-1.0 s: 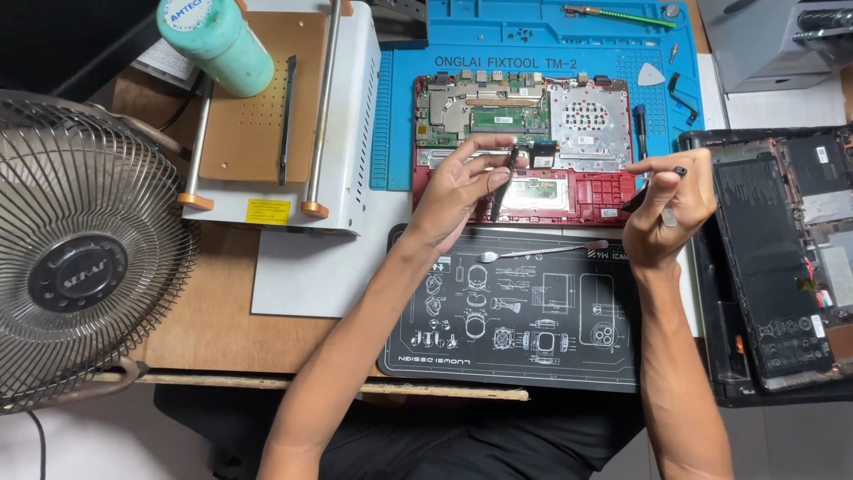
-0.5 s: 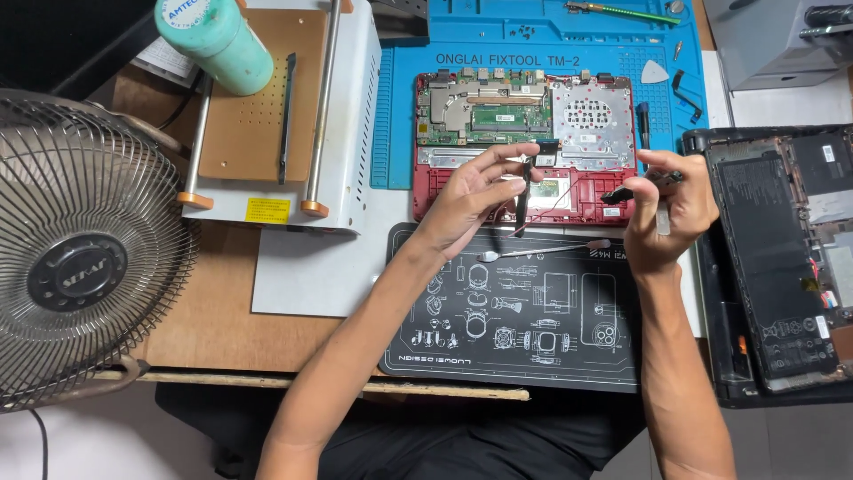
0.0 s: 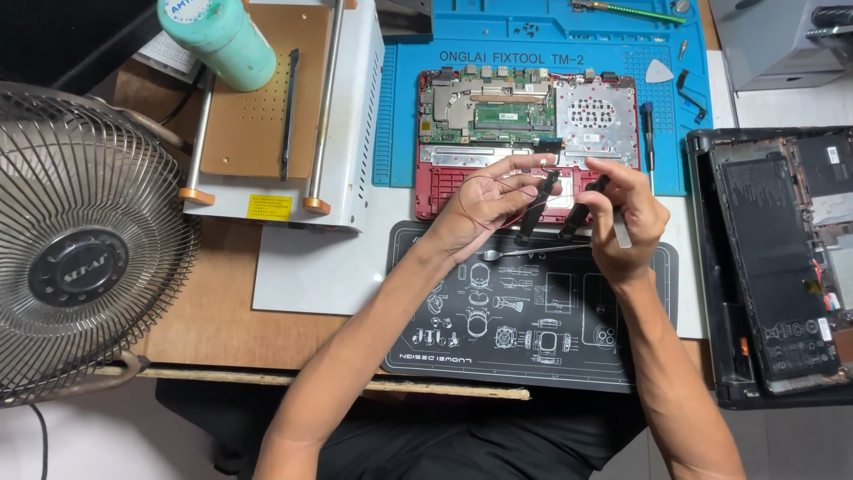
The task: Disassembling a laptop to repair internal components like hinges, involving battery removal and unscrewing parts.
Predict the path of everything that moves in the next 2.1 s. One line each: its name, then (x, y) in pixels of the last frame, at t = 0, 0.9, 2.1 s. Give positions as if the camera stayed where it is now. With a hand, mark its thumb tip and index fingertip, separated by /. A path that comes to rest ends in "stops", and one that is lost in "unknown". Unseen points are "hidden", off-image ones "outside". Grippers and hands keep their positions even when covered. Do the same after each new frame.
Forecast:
black laptop speaker with wire: (538, 204) (544, 223) (555, 219)
black laptop speaker with wire: (584, 205) (565, 214) (567, 219)
left hand: (538, 193)/(551, 155) (546, 198)/(553, 178) (555, 214)/(559, 176)
right hand: (582, 190)/(596, 159) (559, 190)/(573, 169) (568, 178)/(574, 174)

